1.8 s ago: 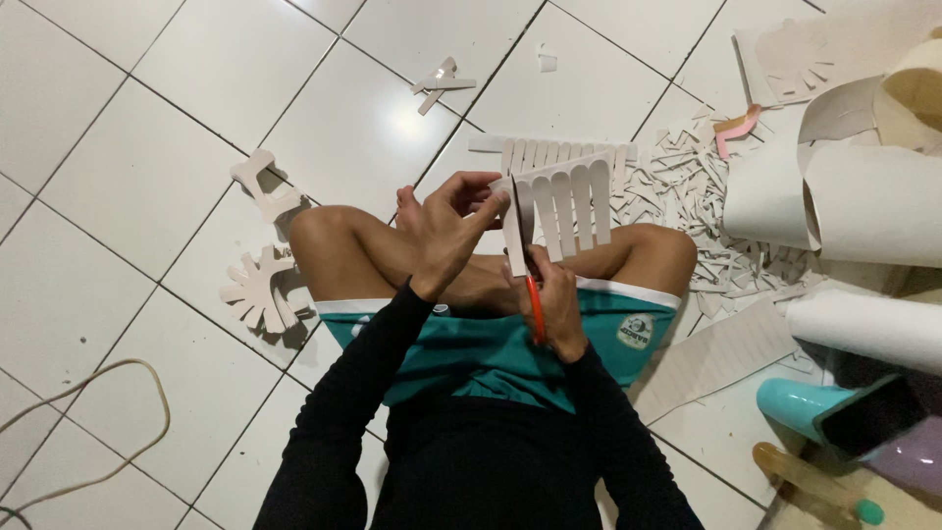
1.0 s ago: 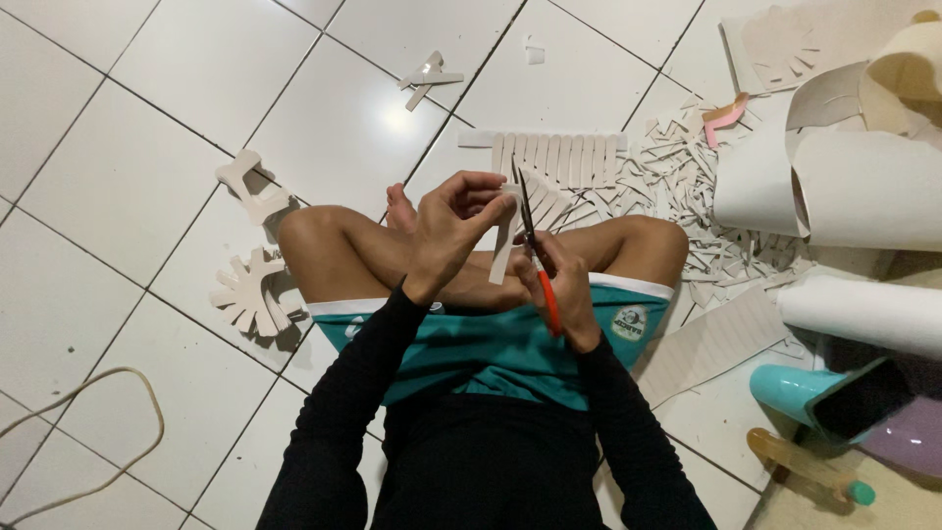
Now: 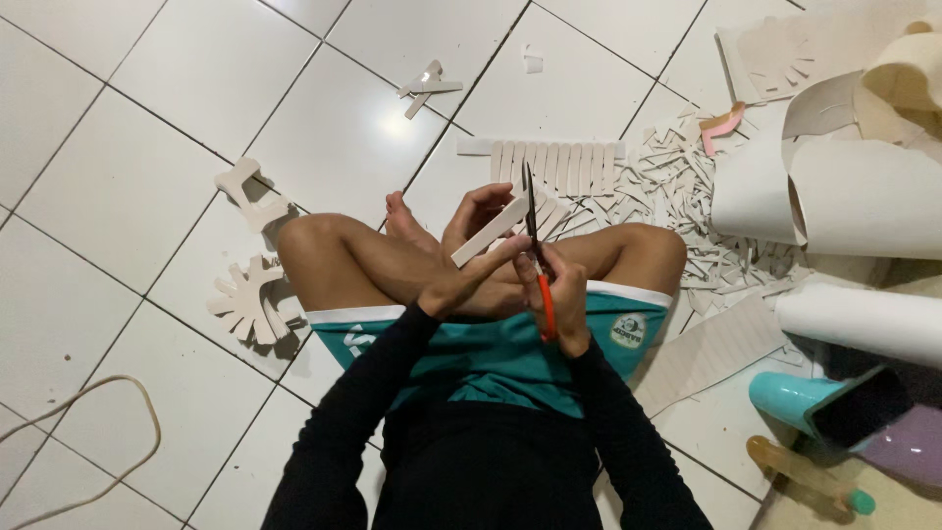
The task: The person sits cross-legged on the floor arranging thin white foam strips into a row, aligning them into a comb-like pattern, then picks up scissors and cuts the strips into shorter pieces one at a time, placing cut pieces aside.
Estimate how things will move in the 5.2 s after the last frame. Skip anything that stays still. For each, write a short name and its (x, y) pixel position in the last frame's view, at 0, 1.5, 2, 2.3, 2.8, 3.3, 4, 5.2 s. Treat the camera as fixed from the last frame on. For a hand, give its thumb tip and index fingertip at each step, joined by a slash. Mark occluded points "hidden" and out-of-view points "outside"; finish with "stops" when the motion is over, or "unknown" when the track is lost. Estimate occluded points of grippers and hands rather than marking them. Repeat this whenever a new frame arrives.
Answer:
orange-handled scissors: (540, 272) (543, 267) (556, 262) (541, 267) (555, 263) (534, 274) (539, 275) (544, 276)
small comb-shaped white foam piece: (548, 211) (548, 211) (548, 211) (548, 211) (548, 211) (528, 188) (562, 211) (562, 224)
white foam strip: (490, 231) (478, 155) (454, 156) (421, 103) (429, 120) stops
white foam strip: hidden hidden hidden hidden hidden hidden (523, 240) (501, 254)
left hand: (515, 229)/(509, 190) (489, 190)/(486, 172) (434, 156)/(421, 118) (409, 86)/(392, 33) (513, 198)/(525, 172) (489, 175)/(486, 167) (513, 205)/(510, 195) (518, 222)/(509, 210)
right hand: (516, 253)/(519, 246) (518, 253)/(524, 255) (551, 253)/(534, 264) (537, 259)/(523, 274) (563, 252)/(535, 265) (518, 268)/(516, 265) (523, 265)/(516, 244) (521, 262)/(524, 248)

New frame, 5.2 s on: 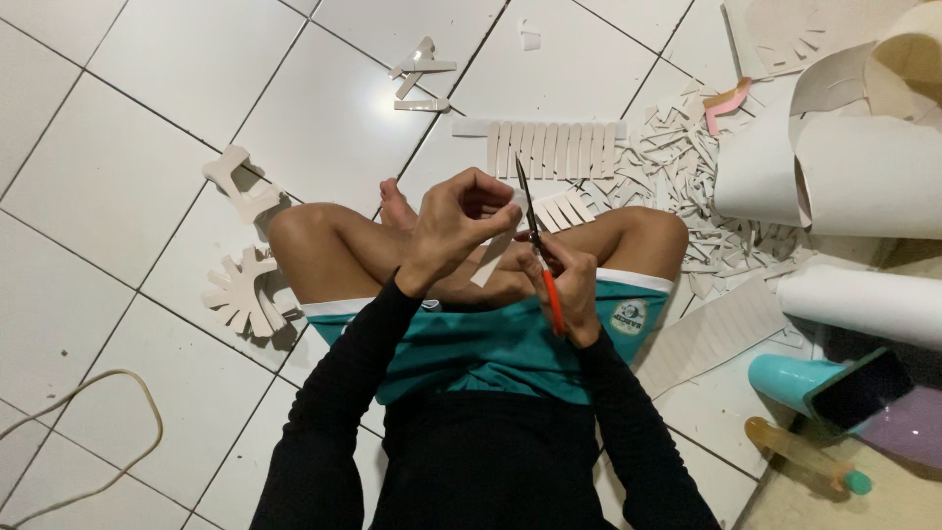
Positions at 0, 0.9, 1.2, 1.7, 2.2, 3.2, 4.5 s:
white foam strip: (499, 243) (483, 213) (474, 190) (485, 156) (483, 145) (448, 33) (448, 33)
white foam strip: (428, 66) (428, 66) (428, 66) (428, 66) (428, 66) (435, 72) (400, 72)
white foam strip: (408, 60) (408, 60) (408, 60) (408, 60) (408, 60) (422, 53) (387, 69)
left hand: (516, 210)/(506, 197) (513, 207)/(504, 192) (505, 200)/(489, 185) (495, 186)/(492, 169) (482, 182)/(480, 159) (420, 79)/(422, 64) (518, 192)/(514, 182)
right hand: (519, 251)/(523, 236) (518, 239)/(516, 229) (513, 240)/(513, 238) (511, 244)/(516, 242) (515, 238)/(517, 241) (547, 240)/(521, 256) (555, 233)/(525, 246)

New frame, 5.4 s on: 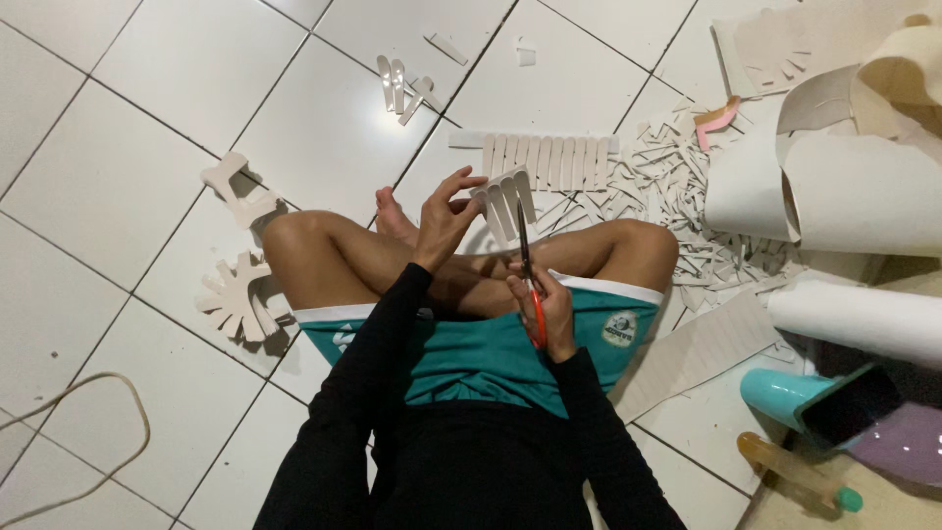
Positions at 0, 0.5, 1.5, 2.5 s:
small comb-shaped white foam piece: (508, 202) (509, 204) (534, 218) (534, 219)
white foam strip: hidden hidden (500, 242) (481, 233)
left hand: (481, 198)/(480, 178) (477, 198)/(476, 185) (492, 209)/(494, 191) (486, 209)/(489, 184)
right hand: (513, 278)/(513, 274) (504, 288)/(505, 272) (517, 262)/(514, 256) (506, 252)/(504, 242)

